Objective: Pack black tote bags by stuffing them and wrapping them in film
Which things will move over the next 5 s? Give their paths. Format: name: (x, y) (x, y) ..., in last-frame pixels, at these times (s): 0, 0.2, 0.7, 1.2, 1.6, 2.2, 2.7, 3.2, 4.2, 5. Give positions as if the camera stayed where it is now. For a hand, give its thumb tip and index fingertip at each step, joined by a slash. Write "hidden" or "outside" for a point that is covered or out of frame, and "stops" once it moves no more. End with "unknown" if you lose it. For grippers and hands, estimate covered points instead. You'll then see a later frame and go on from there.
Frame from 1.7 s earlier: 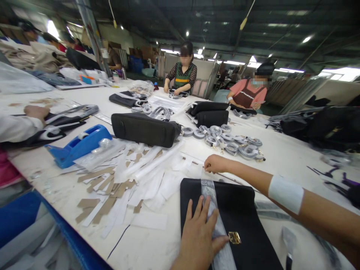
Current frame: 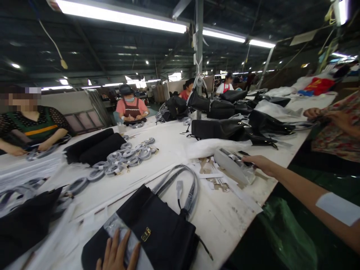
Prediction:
black tote bag with gold clasp and film band: (143, 238) (143, 238) (143, 238) (143, 238) (143, 238) (143, 238) (143, 238) (143, 238) (143, 238) (159, 250)
right hand: (242, 157)/(241, 161) (251, 152)/(247, 157) (264, 171)/(260, 174) (250, 174)/(247, 174) (143, 221)/(145, 221) (117, 224)/(117, 221) (115, 225)/(114, 220) (108, 209)/(108, 209) (181, 214)/(183, 213) (181, 213)/(177, 198)

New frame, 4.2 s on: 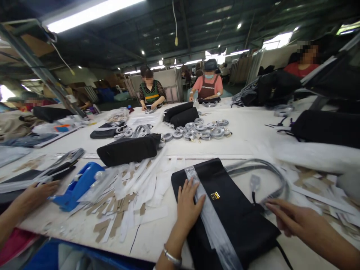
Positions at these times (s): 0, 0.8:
black tote bag with gold clasp and film band: (222, 214) (237, 218)
left hand: (202, 195)/(199, 182) (189, 177)/(184, 170)
right hand: (264, 208)/(260, 208) (283, 209)/(270, 191)

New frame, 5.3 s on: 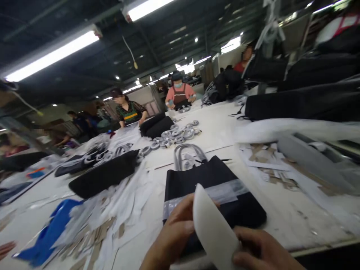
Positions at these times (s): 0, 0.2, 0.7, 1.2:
white foam strip: (215, 229) (223, 212) (286, 189) (264, 147)
left hand: (199, 227)/(208, 200) (217, 219)/(222, 200) (268, 224)/(273, 205) (219, 154)/(220, 154)
right hand: (230, 261)/(227, 257) (249, 220)/(244, 213) (286, 184)/(273, 182) (256, 147)/(253, 146)

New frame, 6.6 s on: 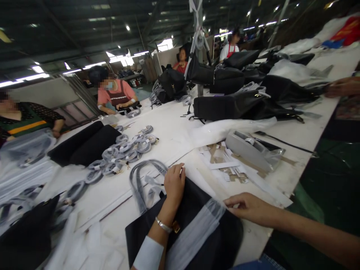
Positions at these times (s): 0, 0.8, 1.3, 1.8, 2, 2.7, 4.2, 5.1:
black tote bag with gold clasp and film band: (183, 234) (189, 231) (184, 225) (183, 224) (181, 225) (183, 227) (182, 231) (183, 232)
white foam strip: (214, 191) (219, 200) (221, 205) (224, 207) (224, 208) (226, 209) (215, 200) (219, 203)
left hand: (184, 169)/(185, 165) (221, 205)/(218, 206) (216, 197)/(214, 202) (217, 198)/(215, 202) (218, 199)/(215, 202) (222, 203)/(219, 204) (192, 176)/(190, 179) (195, 177)/(195, 173)

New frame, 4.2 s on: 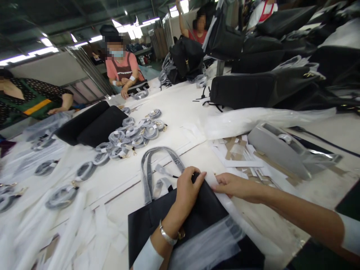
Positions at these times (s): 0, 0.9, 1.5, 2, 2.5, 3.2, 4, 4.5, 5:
black tote bag with gold clasp and film band: (188, 234) (191, 236) (191, 237) (203, 211) (210, 204) (197, 225) (181, 234) (189, 260) outside
white foam strip: (232, 206) (235, 211) (237, 213) (244, 225) (240, 227) (231, 218) (232, 220) (231, 221) (231, 223)
left hand: (204, 173)/(201, 176) (208, 175)/(208, 169) (209, 176)/(211, 168) (238, 215)/(233, 199) (234, 218)/(228, 205) (215, 199)/(220, 193) (224, 204)/(229, 193) unknown
right hand: (208, 188)/(214, 198) (251, 237)/(246, 241) (261, 240)/(272, 255) (269, 255)/(246, 242) (269, 245)/(247, 235) (249, 226)/(239, 213) unknown

